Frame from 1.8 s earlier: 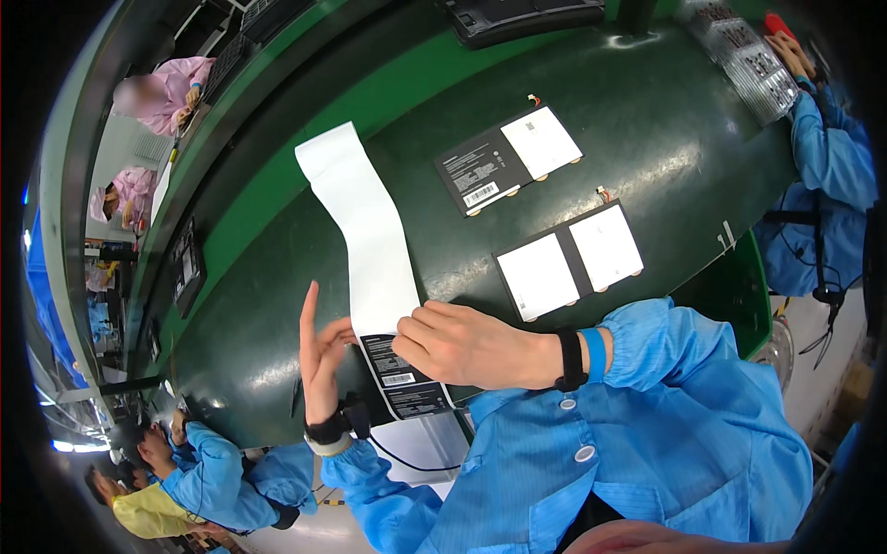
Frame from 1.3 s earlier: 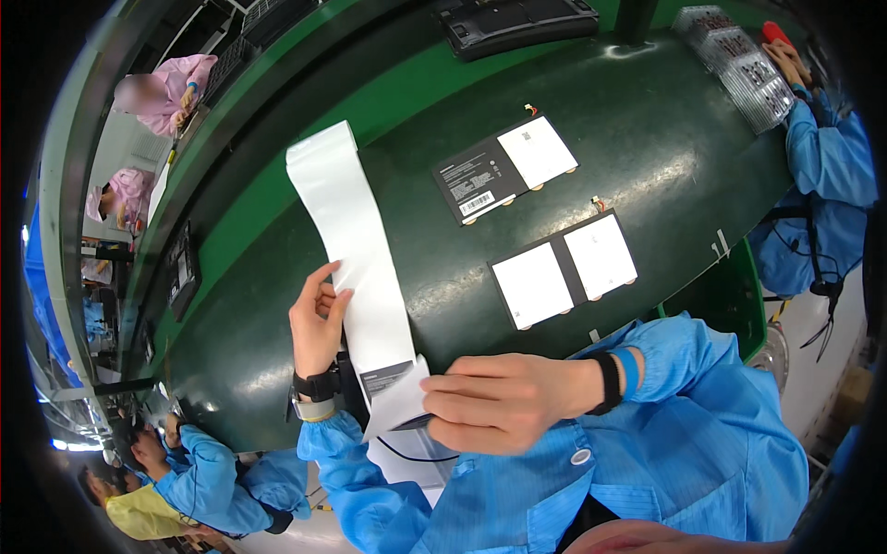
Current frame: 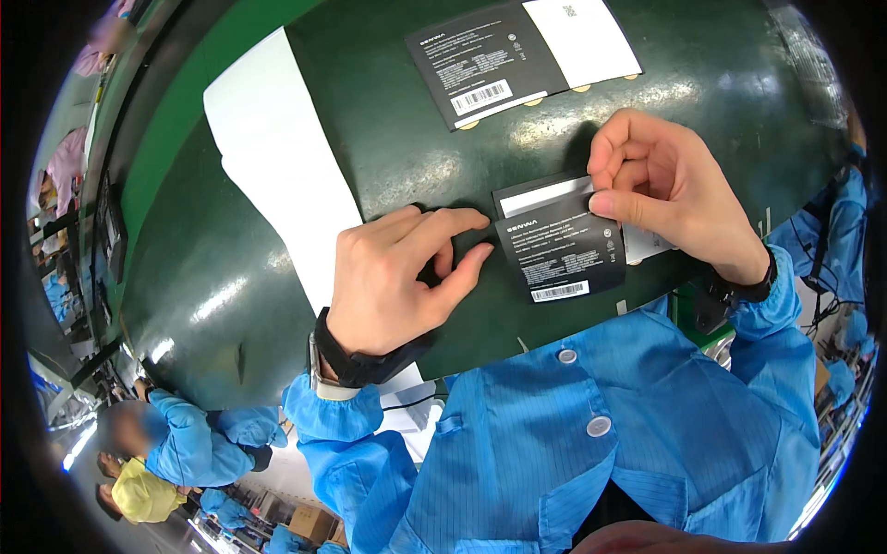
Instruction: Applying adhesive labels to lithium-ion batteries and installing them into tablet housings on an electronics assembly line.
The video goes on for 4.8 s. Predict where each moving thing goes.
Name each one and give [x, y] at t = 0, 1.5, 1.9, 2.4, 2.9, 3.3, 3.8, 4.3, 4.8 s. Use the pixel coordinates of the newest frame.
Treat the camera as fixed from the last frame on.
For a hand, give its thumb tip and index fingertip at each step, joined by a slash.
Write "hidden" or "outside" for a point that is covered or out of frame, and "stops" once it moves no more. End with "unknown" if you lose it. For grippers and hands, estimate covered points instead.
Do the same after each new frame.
black printed battery label: [564, 249] [561, 234] [562, 235] [562, 234] [555, 228] [553, 214] [533, 215] [533, 210] [517, 184]
left hand: [469, 250]/[475, 221] [477, 259]/[505, 217] [498, 293]/[533, 256] [495, 327]/[536, 288] [504, 311]/[531, 268] [508, 324]/[530, 241] [573, 337]/[580, 207] [559, 357]/[589, 243] [598, 312]/[596, 175]
right hand: [593, 207]/[596, 175] [592, 192]/[596, 155] [592, 193]/[594, 155] [588, 188]/[588, 150] [596, 143]/[585, 80] [652, 257]/[635, 161] [633, 278]/[619, 174] [623, 265]/[612, 170] [619, 248]/[611, 158]

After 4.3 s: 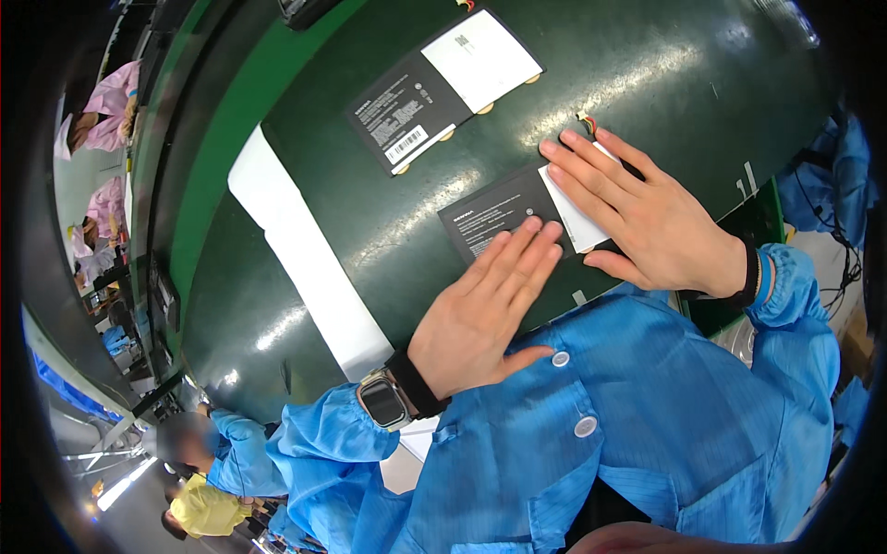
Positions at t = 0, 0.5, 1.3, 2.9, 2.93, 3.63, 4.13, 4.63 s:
black printed battery label: [493, 222] [466, 203] [500, 254] stops
stack of gray tablet housings: [308, 10] [308, 10] [308, 10] hidden hidden outside outside outside
left hand: [546, 354]/[553, 243] [578, 308]/[545, 176] [294, 40]/[285, 33] [134, 37]/[147, 28] [134, 37]/[148, 28] [215, 32]/[227, 20] [259, 62]/[260, 65] [217, 49]/[230, 51]
right hand: [597, 259]/[557, 169] [591, 242]/[555, 156] outside unknown

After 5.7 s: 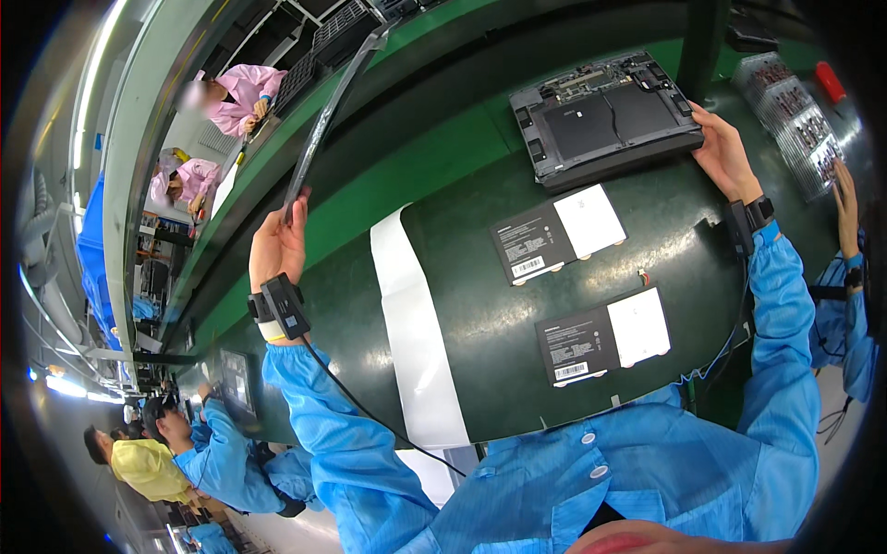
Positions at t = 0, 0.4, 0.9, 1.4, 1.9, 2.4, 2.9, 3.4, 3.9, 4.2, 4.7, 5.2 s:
black and white battery: [559, 233] [559, 233] [559, 233] [559, 233] [559, 233] [571, 244] [583, 251] [584, 244] [572, 218] [490, 212] [500, 260] [508, 268]
gray tablet housing: [327, 118] [352, 132] [430, 204] [443, 213] [443, 215] [438, 237] [431, 234] stops
tan adhesive liner strips: hidden hidden hidden hidden hidden hidden hidden hidden hidden [580, 173] [562, 255] [562, 264]
left hand: [280, 209]/[295, 192] [301, 235]/[316, 220] [358, 266]/[368, 254] [369, 271]/[375, 259] [369, 276]/[367, 266] [360, 301]/[358, 288] [578, 269]/[572, 212] [586, 233]/[570, 215] [549, 193]/[553, 189] [457, 184]/[475, 184] [472, 239]/[476, 235] [482, 254]/[484, 247]
right hand: [699, 111]/[676, 98] [691, 113]/[674, 98] [687, 119]/[676, 100] [697, 120]/[685, 98] [698, 119]/[691, 93] [626, 263]/[617, 198] [646, 268]/[633, 209] [663, 193]/[654, 180] [636, 177]/[638, 180] [600, 186]/[599, 194] [564, 257]/[569, 258] [565, 263]/[574, 267]

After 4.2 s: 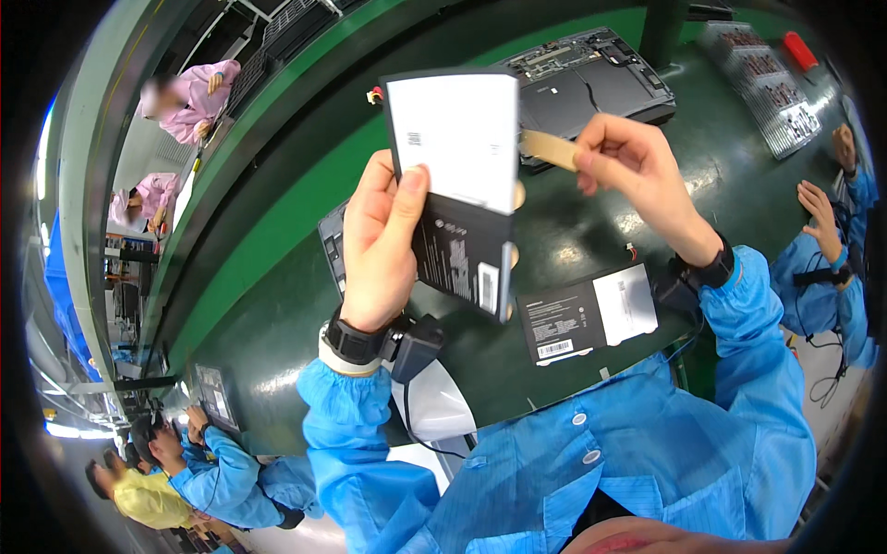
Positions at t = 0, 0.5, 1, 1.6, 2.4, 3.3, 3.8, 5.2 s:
black and white battery: [457, 197] [471, 246] [480, 254] [483, 274] [466, 257] [396, 279] [282, 365] [531, 194]
tan adhesive liner strips: [550, 148] [538, 236] [538, 245] [514, 245] [511, 294] [457, 301] [689, 293] hidden
left hand: [420, 170]/[439, 168] [441, 228]/[444, 223] [452, 242]/[452, 234] [449, 243]/[472, 234] [470, 246]/[414, 207] [408, 257]/[357, 229] [218, 408]/[259, 269] [393, 258]/[379, 239]
right hand: [573, 161]/[571, 169] [541, 238]/[546, 238] [542, 244]/[551, 247] [530, 238]/[526, 227] [509, 286]/[510, 288] [491, 330]/[486, 325] [735, 289]/[734, 282] [609, 171]/[597, 133]

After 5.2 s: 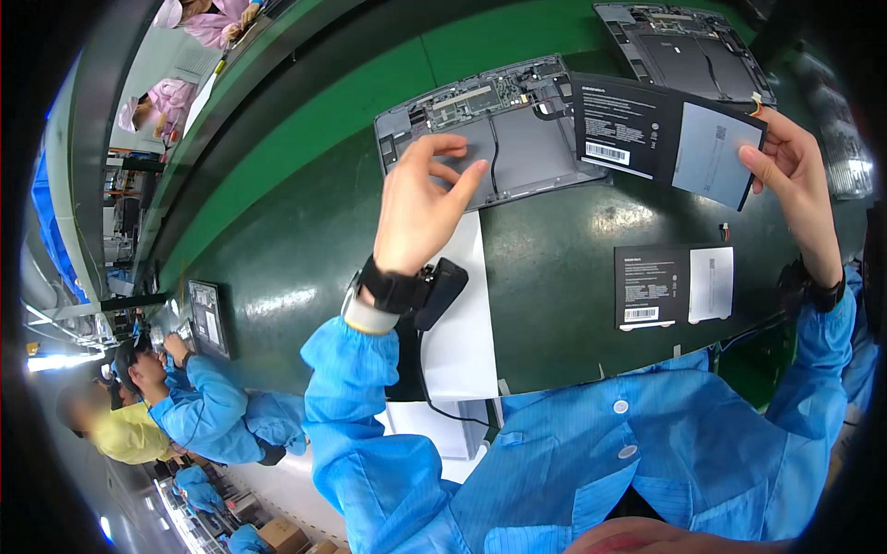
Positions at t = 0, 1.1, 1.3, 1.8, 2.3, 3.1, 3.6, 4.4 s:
black and white battery: [668, 140] [690, 154] [699, 155] [672, 132] [578, 90] [595, 61] [610, 62] [515, 126]
left hand: [479, 167]/[461, 143] [502, 121]/[481, 113] [481, 113]/[472, 110] [500, 151]/[485, 125] [485, 196]/[482, 172] [502, 121]/[485, 122] [493, 112]/[483, 128] [513, 249]/[517, 235]
right hand: [740, 148]/[730, 109] [760, 167]/[750, 148] [768, 169]/[758, 152] [748, 140]/[735, 124] [650, 79]/[640, 84] [675, 59]/[653, 54] [687, 65]/[673, 72] [570, 93]/[575, 111]

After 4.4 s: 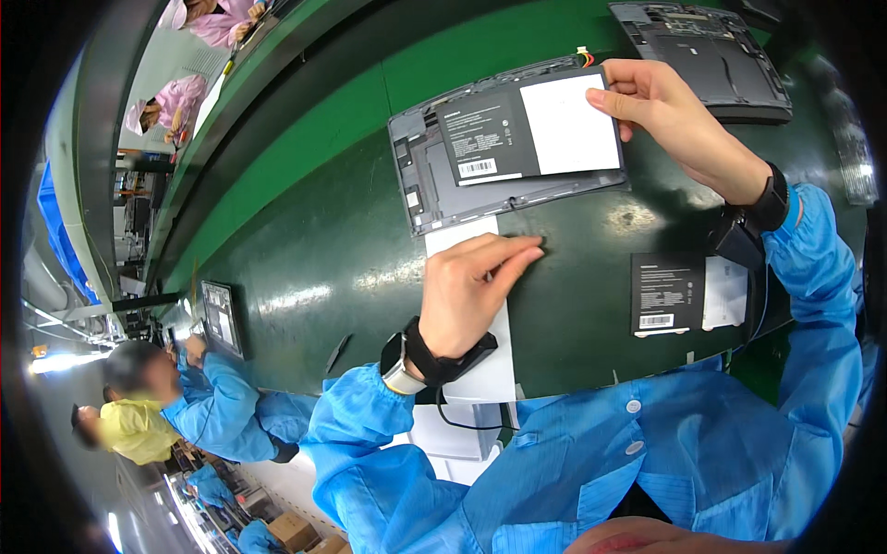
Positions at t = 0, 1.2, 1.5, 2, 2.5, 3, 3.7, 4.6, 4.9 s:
black and white battery: [528, 129] [499, 164] [499, 165] [500, 168] [504, 171] [506, 172] [507, 186] stops
left hand: [527, 255]/[532, 240] [422, 163]/[418, 149] [432, 168]/[423, 151] [432, 170]/[428, 150] [435, 180]/[422, 150] [441, 180]/[429, 153] [460, 204]/[442, 160] [479, 234]/[497, 171] [489, 229]/[494, 164]
right hand: [584, 95]/[590, 113] [547, 131]/[547, 123] [548, 131]/[565, 121] [576, 123]/[568, 112] [572, 130]/[581, 125] [574, 131]/[587, 127] [579, 156]/[579, 133] [573, 201]/[535, 146] [560, 212]/[527, 151]

